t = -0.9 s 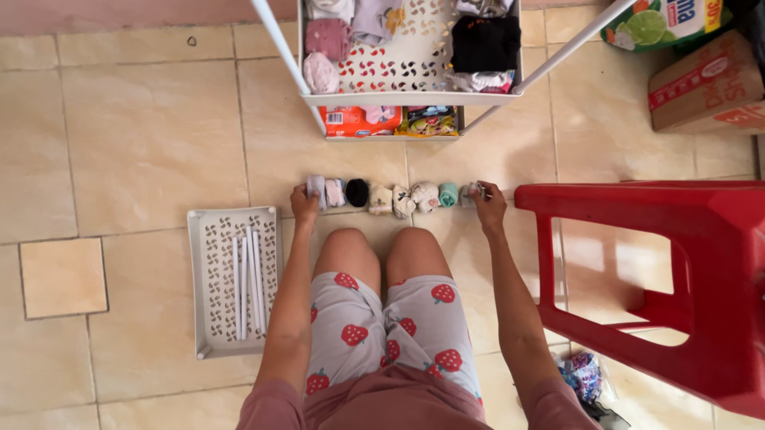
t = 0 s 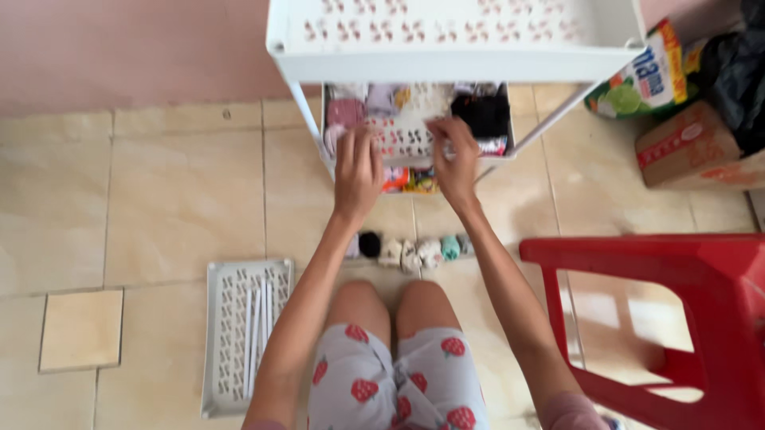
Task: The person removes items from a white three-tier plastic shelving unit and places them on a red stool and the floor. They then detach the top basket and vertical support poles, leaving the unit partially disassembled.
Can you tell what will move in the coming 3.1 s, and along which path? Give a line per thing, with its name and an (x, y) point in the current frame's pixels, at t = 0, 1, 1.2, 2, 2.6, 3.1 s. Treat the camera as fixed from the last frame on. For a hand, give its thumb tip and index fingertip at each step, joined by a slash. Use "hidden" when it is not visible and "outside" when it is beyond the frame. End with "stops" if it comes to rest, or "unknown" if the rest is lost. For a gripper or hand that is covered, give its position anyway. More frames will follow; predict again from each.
white folded cloth: (349, 91) hidden hidden (411, 234) (441, 222) (454, 219)
lilac folded cloth with yellow patch: (385, 98) (398, 99) (409, 130) (447, 232) (461, 216) (478, 213)
left hand: (373, 148)/(373, 137) (373, 70)/(368, 68) (382, 74)/(375, 69) (411, 231)/(406, 225) (450, 224)/(429, 216) (462, 158)/(459, 153)
right hand: (439, 134)/(434, 128) (409, 79)/(406, 80) (427, 79)/(422, 75) (447, 236)/(450, 231) (465, 227)/(473, 221) (491, 156)/(485, 130)

